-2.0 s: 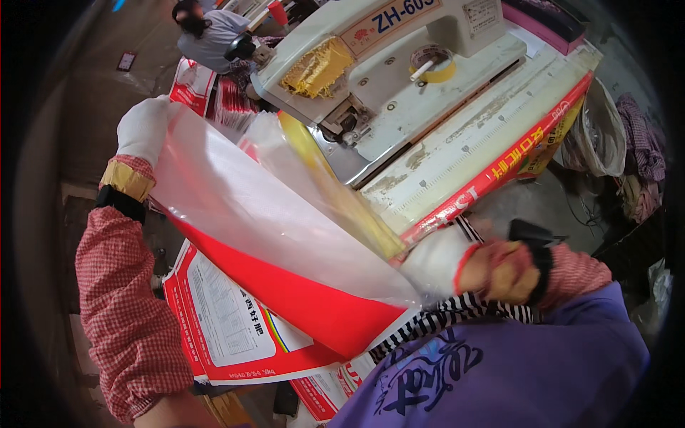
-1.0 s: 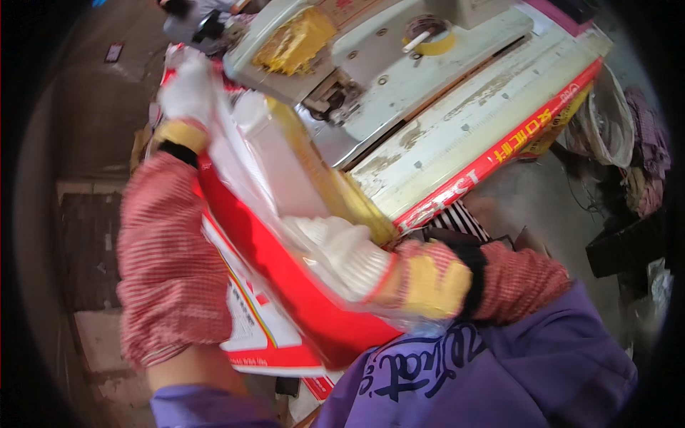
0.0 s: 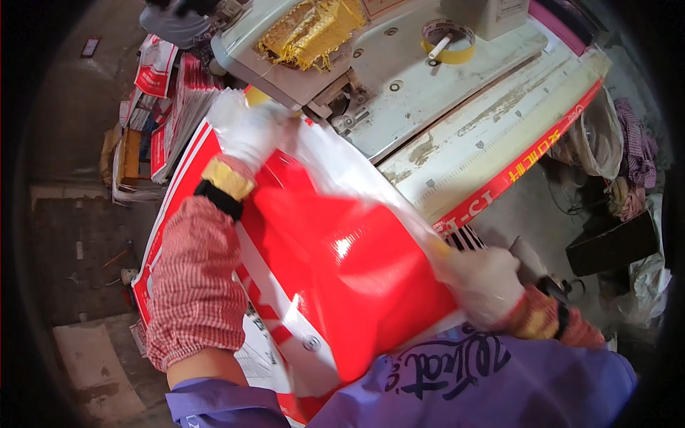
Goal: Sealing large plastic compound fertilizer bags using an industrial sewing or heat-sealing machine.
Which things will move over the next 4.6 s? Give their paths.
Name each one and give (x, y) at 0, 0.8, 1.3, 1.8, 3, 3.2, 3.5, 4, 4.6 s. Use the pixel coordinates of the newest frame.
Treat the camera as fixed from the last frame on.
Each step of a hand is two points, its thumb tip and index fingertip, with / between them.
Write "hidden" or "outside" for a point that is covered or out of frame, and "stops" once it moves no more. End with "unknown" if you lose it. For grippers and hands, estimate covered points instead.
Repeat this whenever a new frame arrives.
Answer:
red and white LUXI fertilizer bag with clear liner: (305, 273) (282, 221) (278, 214) (269, 251) (254, 271) (285, 288) (238, 238) (222, 203) (183, 248)
left hand: (279, 124)/(277, 119) (394, 346)/(430, 291) (422, 313)/(408, 303) (332, 377)/(308, 355) (288, 370)/(266, 359) (417, 353)/(400, 349) (329, 378)/(284, 361) (346, 292)/(357, 262) (360, 249)/(358, 245)
right hand: (442, 282)/(428, 259) (326, 167)/(325, 163) (316, 159)/(315, 150) (304, 159)/(302, 152) (335, 165)/(345, 160) (351, 130)/(358, 129) (322, 184)/(320, 196) (333, 220)/(318, 228) (340, 178)/(330, 165)

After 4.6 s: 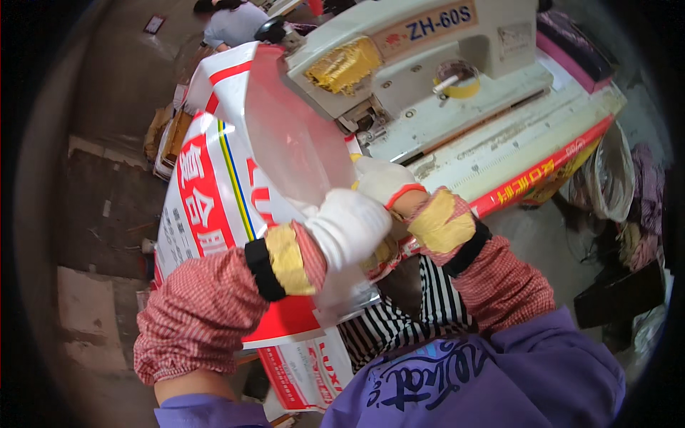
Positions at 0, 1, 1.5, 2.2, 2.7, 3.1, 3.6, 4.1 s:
red and white LUXI fertilizer bag with clear liner: (236, 187) (208, 290) (231, 353) (308, 376) (318, 365) (327, 374) (292, 392) (292, 392)
red and white LUXI fertilizer bag with clear liner: (280, 319) (280, 319) (280, 319) (280, 319) (280, 319) (280, 319) (217, 312) (211, 296)
left hand: (366, 232)/(365, 228) (188, 347)/(194, 330) (258, 393)/(267, 382) (392, 414)/(395, 417) (392, 413)/(391, 417) (364, 409)/(365, 413) (337, 297)/(320, 287) (296, 292)/(293, 288)
right hand: (365, 178)/(361, 168) (274, 382)/(269, 371) (340, 202)/(319, 218) (341, 291)/(352, 287) (353, 320)/(360, 314) (338, 338)/(344, 331) (359, 350)/(362, 350) (301, 207)/(304, 221)

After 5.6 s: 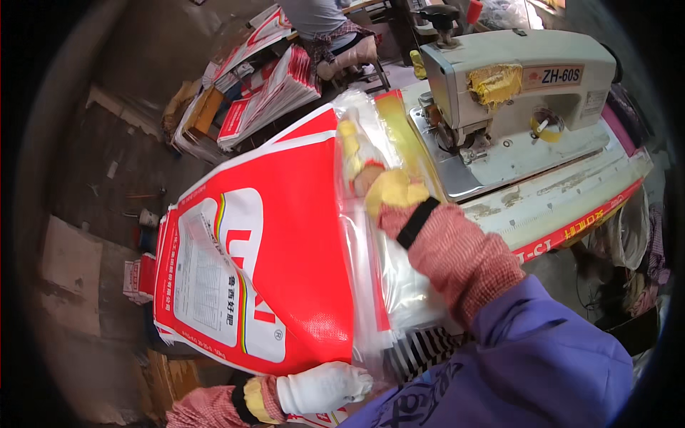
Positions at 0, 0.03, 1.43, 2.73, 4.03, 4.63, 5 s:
red and white LUXI fertilizer bag with clear liner: (262, 262) (262, 260) (320, 244) (304, 269) (366, 255) (371, 239) (333, 224)
left hand: (357, 395)/(362, 394) (357, 397)/(362, 396) (294, 12)/(280, 15) (314, 14)/(300, 14) (390, 103)/(387, 98) (501, 151)/(511, 147) (515, 231)/(504, 228)
right hand: (353, 165)/(347, 151) (346, 161)/(340, 144) (440, 347)/(439, 339) (405, 287)/(409, 272) (492, 268)/(486, 249) (456, 180)/(452, 177) (432, 187)/(435, 177)

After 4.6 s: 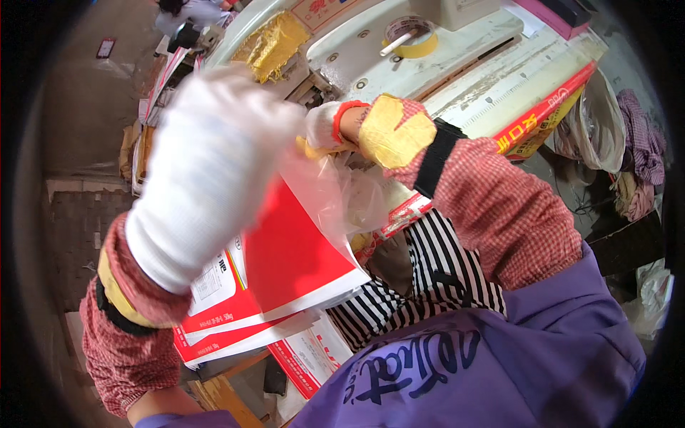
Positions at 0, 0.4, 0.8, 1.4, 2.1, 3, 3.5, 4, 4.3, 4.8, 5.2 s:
red and white LUXI fertilizer bag with clear liner: (273, 235) (241, 242) (225, 250) (226, 224) (218, 211) (205, 205) (195, 242) (234, 225) (229, 238) (223, 245) (225, 246)
left hand: (264, 142)/(276, 128) (302, 227)/(304, 220) (241, 271)/(278, 224) (274, 361)/(265, 352) (345, 334)/(340, 323) (340, 328)/(304, 309) (292, 303)/(303, 282) (327, 248)/(327, 231) (317, 241)/(316, 233) (321, 236)/(310, 221) (270, 221)/(286, 225)
right hand: (322, 149)/(323, 145) (309, 163)/(313, 150) (311, 159)/(313, 151) (320, 168)/(321, 158) (304, 177)/(306, 174) (280, 232)/(270, 228) (323, 248)/(307, 250) (322, 176)/(310, 152) (331, 181)/(311, 149) (339, 190)/(314, 150) (354, 188)/(320, 157)

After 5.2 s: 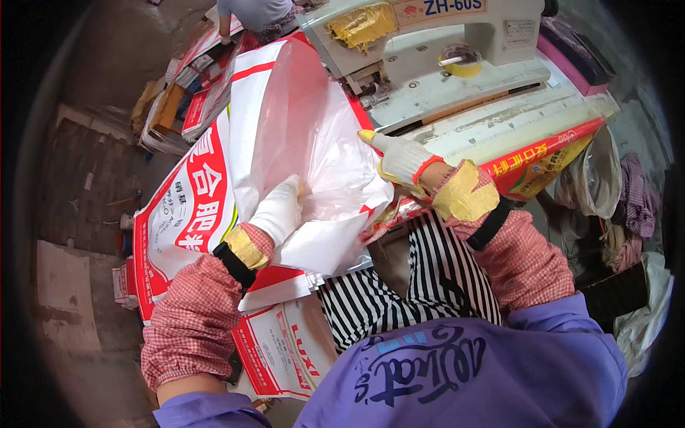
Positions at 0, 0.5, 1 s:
right hand: (388, 166)/(364, 133) (358, 209)/(352, 200) (369, 180)/(354, 163)

